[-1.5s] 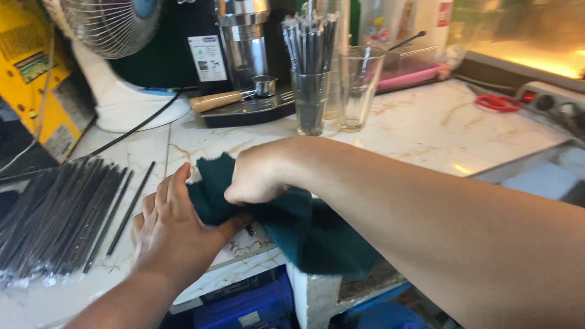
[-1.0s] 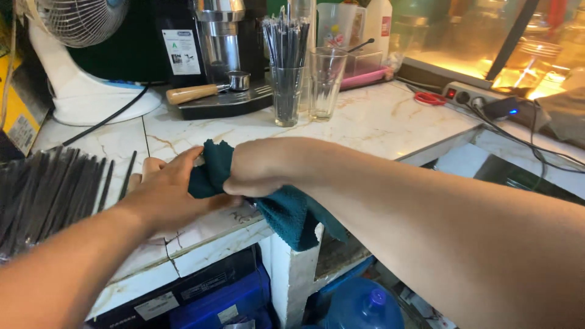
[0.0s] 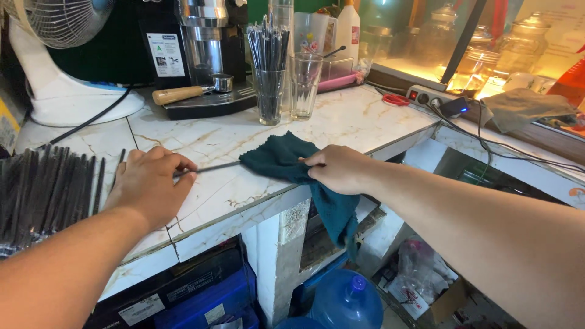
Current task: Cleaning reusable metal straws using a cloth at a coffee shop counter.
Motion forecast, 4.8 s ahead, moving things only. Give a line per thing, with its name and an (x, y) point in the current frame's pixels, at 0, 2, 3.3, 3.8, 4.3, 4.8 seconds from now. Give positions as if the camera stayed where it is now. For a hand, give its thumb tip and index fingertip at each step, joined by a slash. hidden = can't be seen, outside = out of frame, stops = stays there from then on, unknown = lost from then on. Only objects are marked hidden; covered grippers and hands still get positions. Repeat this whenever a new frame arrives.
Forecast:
dark teal cloth: (302, 172) (315, 168) (317, 176) (320, 178) (316, 161) (254, 166)
thin black straw: (120, 164) (120, 164) (123, 174) (227, 157) (256, 145) (290, 124)
right hand: (312, 172)/(302, 166) (311, 155)/(312, 141) (309, 157)/(310, 142) (301, 156)/(311, 140) (311, 151)/(312, 138) (253, 179)/(246, 164)

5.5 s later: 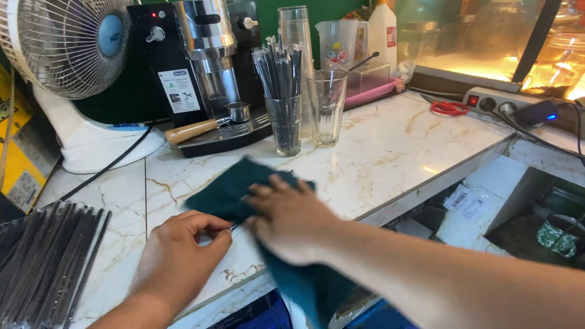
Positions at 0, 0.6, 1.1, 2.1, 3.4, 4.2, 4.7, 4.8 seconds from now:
dark teal cloth: (265, 233) (293, 222) (264, 185) (219, 235) (279, 221) (287, 216) (240, 238) (244, 240)
thin black straw: (235, 226) (243, 209) (236, 232) (285, 211) (208, 215) (198, 232) hidden hidden
left hand: (231, 233)/(224, 229) (223, 229)/(222, 227) (219, 237)/(225, 232) (205, 227)/(191, 211) (220, 228)/(203, 219) (225, 244)/(197, 220) (218, 257)/(207, 236) (223, 263)/(209, 230)
right hand: (253, 219)/(251, 195) (265, 190)/(268, 172) (256, 130)/(267, 121) (211, 236)/(217, 212) (278, 216)/(277, 198) (263, 171)/(269, 185) (222, 215)/(229, 219) (238, 207)/(242, 220)

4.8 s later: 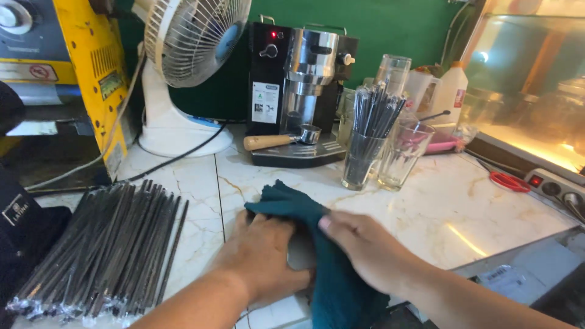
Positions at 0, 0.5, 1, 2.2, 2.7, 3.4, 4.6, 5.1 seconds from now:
dark teal cloth: (324, 256) (333, 258) (317, 260) (341, 251) (349, 249) (359, 249) (350, 247) (332, 260)
left hand: (315, 275)/(290, 236) (284, 276)/(319, 229) (306, 273)/(289, 243) (293, 236)/(285, 239) (295, 237)/(286, 240) (294, 234)/(286, 239) (298, 233)/(290, 240) (299, 235)/(289, 236)
right hand: (329, 222)/(321, 234) (377, 211)/(355, 212) (316, 237)/(308, 227) (326, 224)/(324, 206) (334, 224)/(330, 202) (340, 223)/(339, 198) (333, 226)/(328, 200) (320, 234)/(314, 206)

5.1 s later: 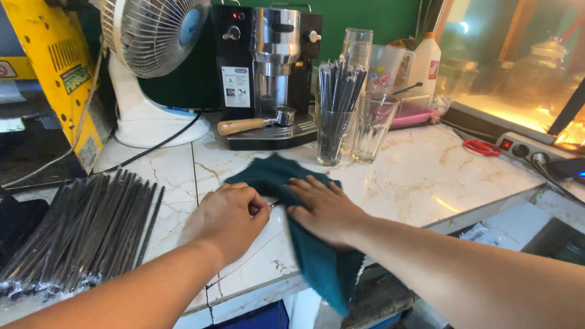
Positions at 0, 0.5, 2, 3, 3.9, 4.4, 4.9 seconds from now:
dark teal cloth: (306, 233) (307, 248) (369, 232) (360, 229) (354, 210) (330, 240) (292, 279)
thin black straw: (275, 205) (338, 179) (347, 67) hidden hidden hidden hidden
thin black straw: (151, 225) (151, 225) (151, 225) (184, 219) (291, 210) (281, 218) (320, 191)
left hand: (267, 210)/(259, 213) (275, 215)/(267, 214) (357, 55)/(354, 47) (190, 268)/(180, 269) (259, 243)/(259, 240) (263, 241)/(260, 241) (253, 241)/(240, 214)
right hand: (291, 210)/(287, 185) (290, 225)/(287, 195) (363, 207)/(350, 182) (352, 213)/(341, 185) (351, 178)/(340, 184) (315, 213)/(305, 189) (282, 252)/(267, 218)

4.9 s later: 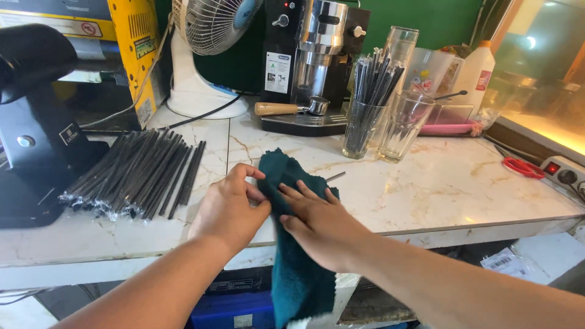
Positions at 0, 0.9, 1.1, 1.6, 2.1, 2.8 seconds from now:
dark teal cloth: (294, 242) (327, 211) (354, 214) (305, 233) (305, 225) (313, 234)
thin black straw: (334, 177) (288, 195) (298, 188) (312, 181) (326, 175) hidden
left hand: (267, 202)/(260, 179) (269, 200)/(260, 181) (262, 196)/(257, 182) (280, 201)/(276, 190) (267, 202)/(265, 173) (272, 197)/(265, 174)
right hand: (290, 217)/(282, 189) (325, 198)/(316, 175) (347, 188)/(341, 173) (307, 211)/(309, 218) (294, 206)/(284, 186) (294, 209)/(280, 183)

